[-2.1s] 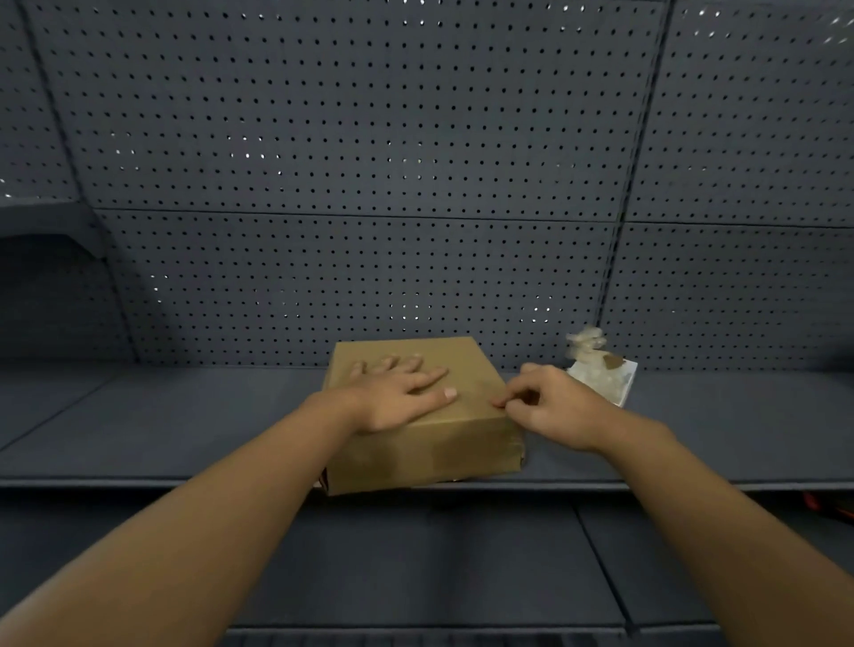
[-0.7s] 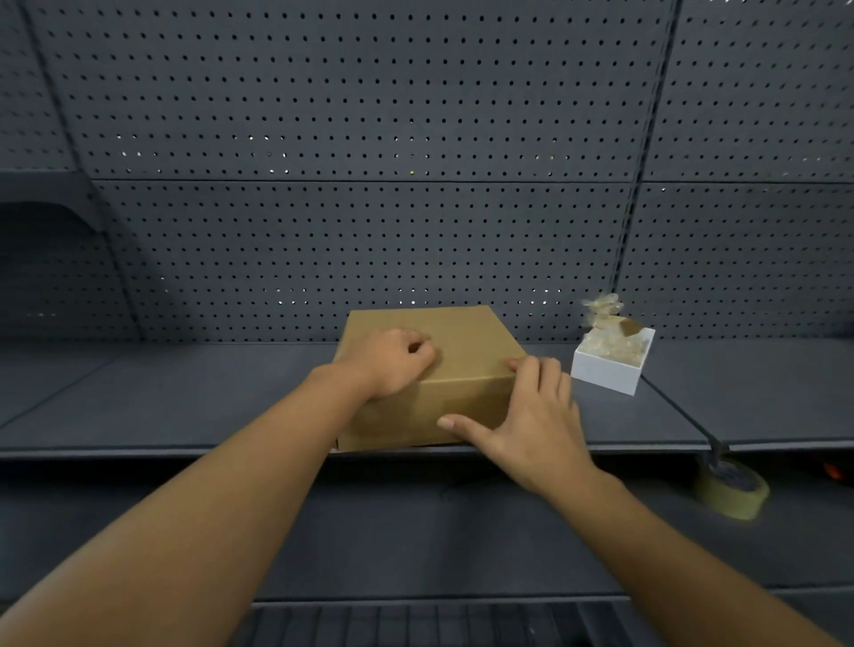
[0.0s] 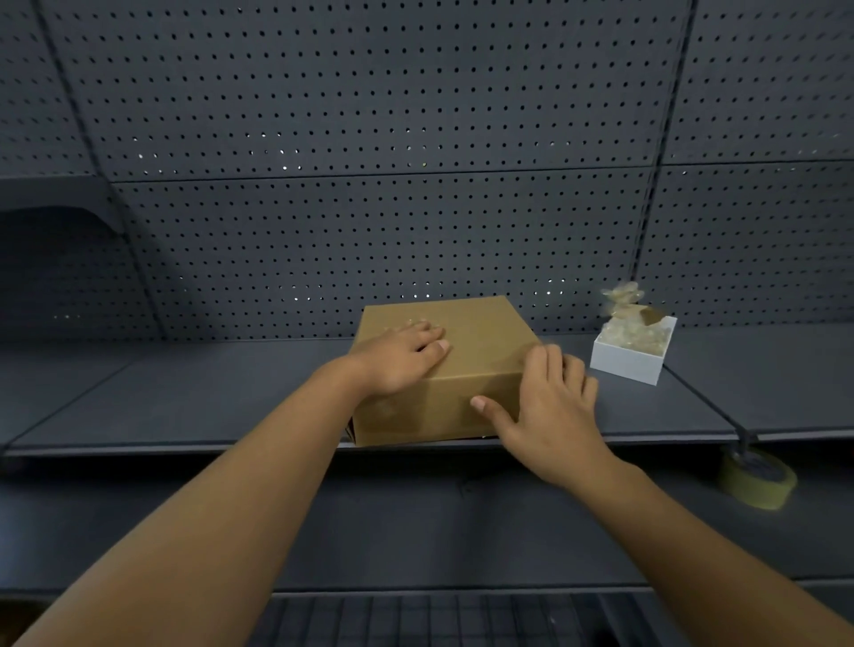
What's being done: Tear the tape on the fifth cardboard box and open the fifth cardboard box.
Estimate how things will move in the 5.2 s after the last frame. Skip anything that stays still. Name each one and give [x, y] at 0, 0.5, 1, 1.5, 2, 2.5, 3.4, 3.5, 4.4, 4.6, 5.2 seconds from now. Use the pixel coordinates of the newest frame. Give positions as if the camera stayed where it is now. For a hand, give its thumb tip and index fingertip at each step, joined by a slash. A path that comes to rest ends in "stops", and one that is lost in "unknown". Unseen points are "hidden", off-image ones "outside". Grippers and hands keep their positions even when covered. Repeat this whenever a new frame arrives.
right hand: [475, 395]/[522, 375] [555, 397]/[520, 360] [525, 398]/[520, 357] [523, 393]/[524, 362] [532, 378]/[528, 360] [543, 385]/[538, 376] [551, 388]/[540, 379] [552, 389]/[538, 377] [549, 385]/[539, 373] [544, 385]/[538, 373] [553, 382]/[538, 378]

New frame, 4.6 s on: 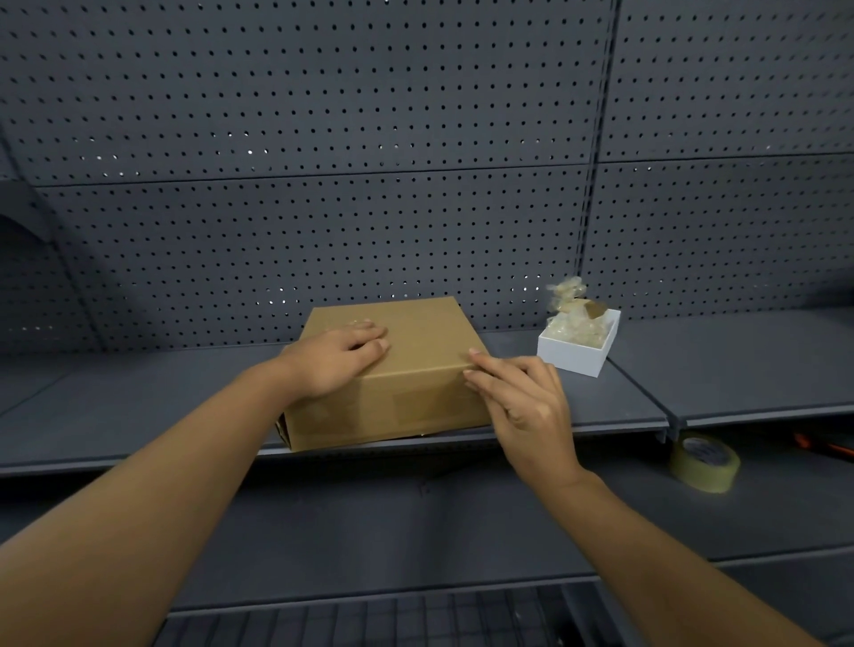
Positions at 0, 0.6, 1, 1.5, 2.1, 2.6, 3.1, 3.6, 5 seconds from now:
left hand: [386, 340]/[387, 325] [384, 340]/[385, 325] [384, 339]/[384, 324] [384, 338]/[384, 323] [383, 339]/[381, 325] [415, 386]/[395, 324] stops

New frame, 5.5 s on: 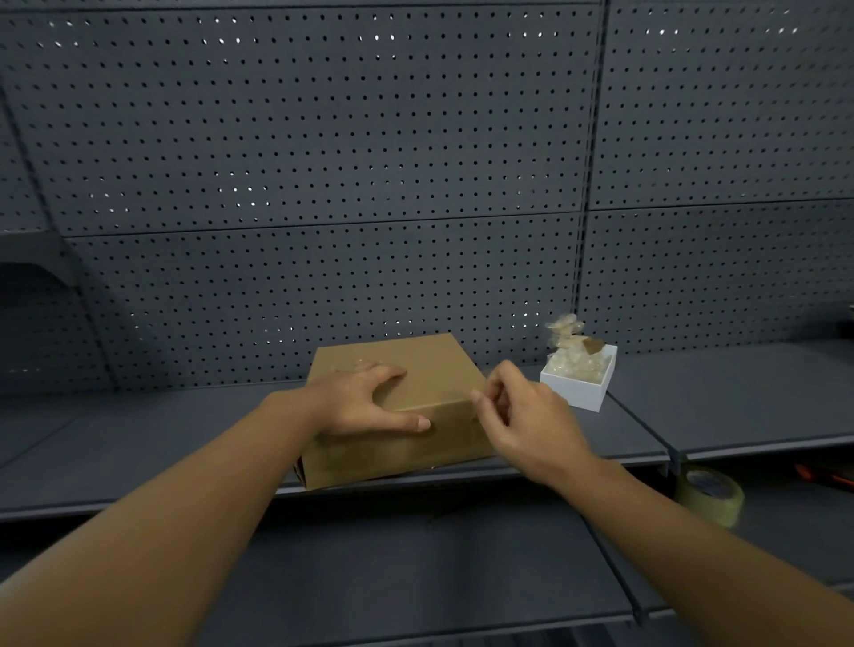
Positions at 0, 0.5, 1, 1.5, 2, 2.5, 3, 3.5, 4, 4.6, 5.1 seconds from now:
brown cardboard box: [394, 410] [398, 410] [406, 408] [378, 401] [365, 391] [359, 342] [391, 320] [402, 309] stops
clear tape strip: hidden hidden [505, 439] [449, 451] [424, 393] [372, 323] [363, 241] [396, 253] [410, 248] [430, 220] [457, 233]
left hand: [430, 422]/[405, 369] [440, 425]/[406, 373] [432, 430]/[411, 369] [401, 428]/[421, 378] [406, 403]/[401, 366] [311, 311]/[321, 316] [346, 280]/[339, 272] [359, 249]/[359, 255] [373, 249]/[362, 256] [380, 251]/[359, 259] [382, 255]/[355, 259]
right hand: [472, 391]/[494, 404] [463, 408]/[482, 440] [526, 438]/[557, 445] [455, 453]/[453, 437] [442, 389]/[433, 390] [416, 303]/[378, 299] [368, 213]/[357, 268] [388, 241]/[400, 241] [418, 221]/[428, 222] [427, 221]/[437, 218] [430, 259]/[447, 246]

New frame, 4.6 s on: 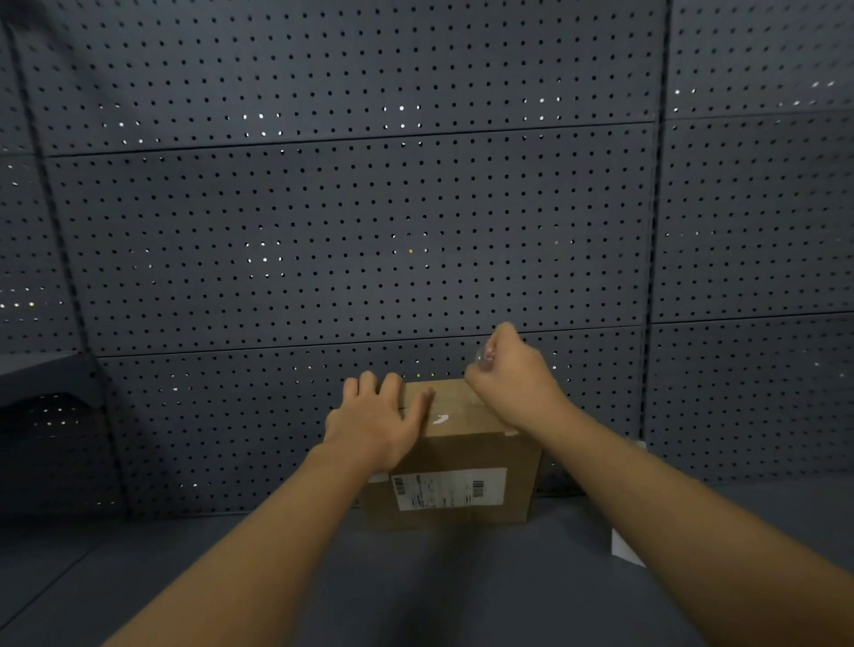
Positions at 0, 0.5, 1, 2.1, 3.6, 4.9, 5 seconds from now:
brown cardboard box: [451, 455] [451, 460] [436, 460] [430, 459] [459, 455] [452, 462] [451, 463]
clear tape strip: [483, 359] [515, 376] [550, 396] [531, 425] [503, 362] [445, 368] [442, 365]
left hand: [425, 388]/[399, 389] [428, 395]/[395, 389] [399, 393]/[385, 391] [364, 384]/[365, 385] [385, 357]/[400, 358] [364, 435]/[364, 401] [369, 430]/[370, 397]
right hand: [478, 359]/[491, 358] [482, 402]/[504, 391] [583, 402]/[559, 391] [575, 425]/[567, 441] [473, 362]/[466, 364] [407, 431]/[399, 408] [404, 428]/[402, 410]

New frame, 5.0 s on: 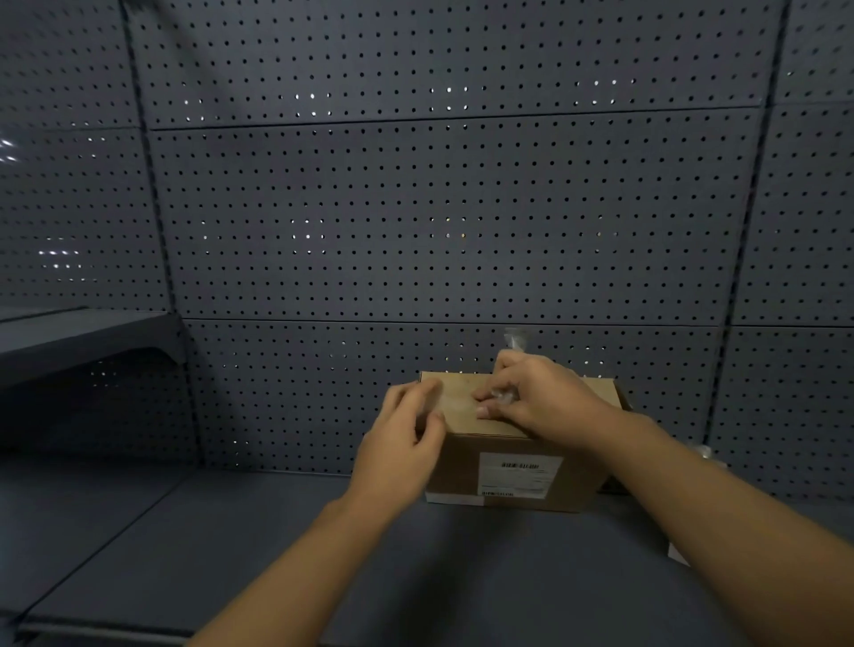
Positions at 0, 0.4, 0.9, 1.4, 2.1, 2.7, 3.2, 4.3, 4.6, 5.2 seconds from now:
brown cardboard box: [518, 447] [517, 443] [519, 442] [529, 505] [529, 497] [528, 500] [528, 503] stops
clear tape strip: [514, 350] [520, 338] [510, 332] [521, 337] [494, 324] [478, 328] [483, 332] [499, 342] stops
left hand: [438, 407]/[438, 375] [443, 398]/[444, 367] [471, 431]/[440, 361] [458, 387]/[447, 382] [433, 383]/[447, 390] [433, 385]/[446, 393] [433, 384]/[446, 392] [444, 380]/[448, 387] [493, 384]/[476, 401] [419, 359]/[421, 367]
right hand: [473, 408]/[469, 391] [467, 393]/[467, 391] [471, 380]/[469, 383] [479, 391]/[469, 385] [476, 393]/[467, 391] [472, 401]/[474, 398] [473, 392]/[472, 398] [466, 385]/[468, 386] [474, 375]/[471, 384] [455, 389]/[456, 380]

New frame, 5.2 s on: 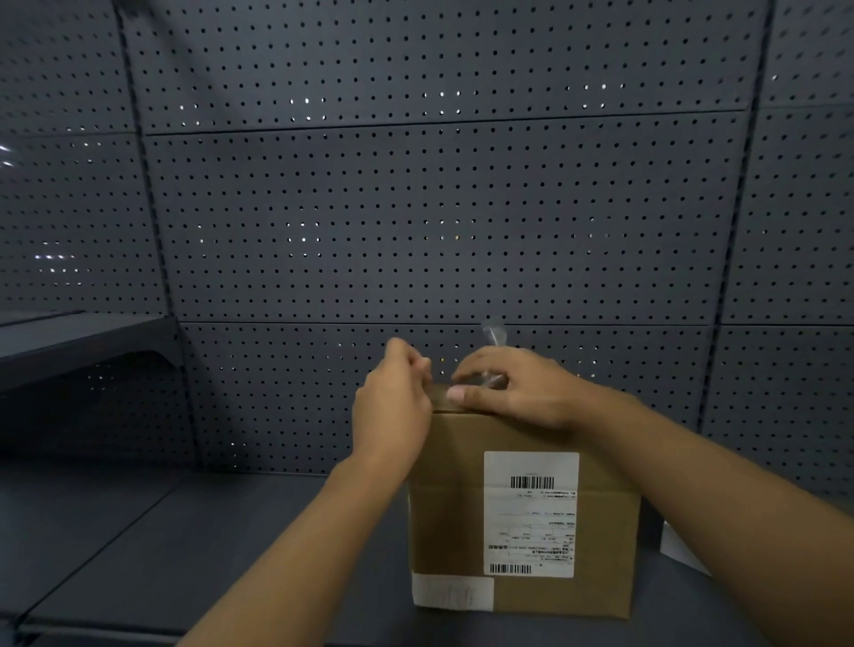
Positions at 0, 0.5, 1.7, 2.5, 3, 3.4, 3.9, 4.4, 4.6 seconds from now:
brown cardboard box: [523, 504] [521, 504] [430, 493] stops
clear tape strip: [495, 341] [484, 396] hidden hidden [494, 376] [479, 375] stops
clear tape strip: [434, 380] [393, 426] hidden [459, 363] [403, 376] [339, 383] [300, 391] [324, 391] hidden
left hand: [414, 360]/[415, 368] [366, 409]/[376, 395] [475, 348]/[462, 375] [456, 312]/[454, 362] [383, 384]/[400, 365] [344, 371]/[331, 377] [275, 379]/[263, 372] [322, 378]/[315, 394] [347, 364]/[322, 392]
right hand: [448, 389]/[450, 380] [442, 441]/[448, 377] [522, 454]/[513, 418] [458, 349]/[466, 339] [457, 379]/[472, 378] [434, 375]/[459, 382] [432, 392]/[454, 388] [441, 387]/[458, 388] [440, 388]/[458, 389]

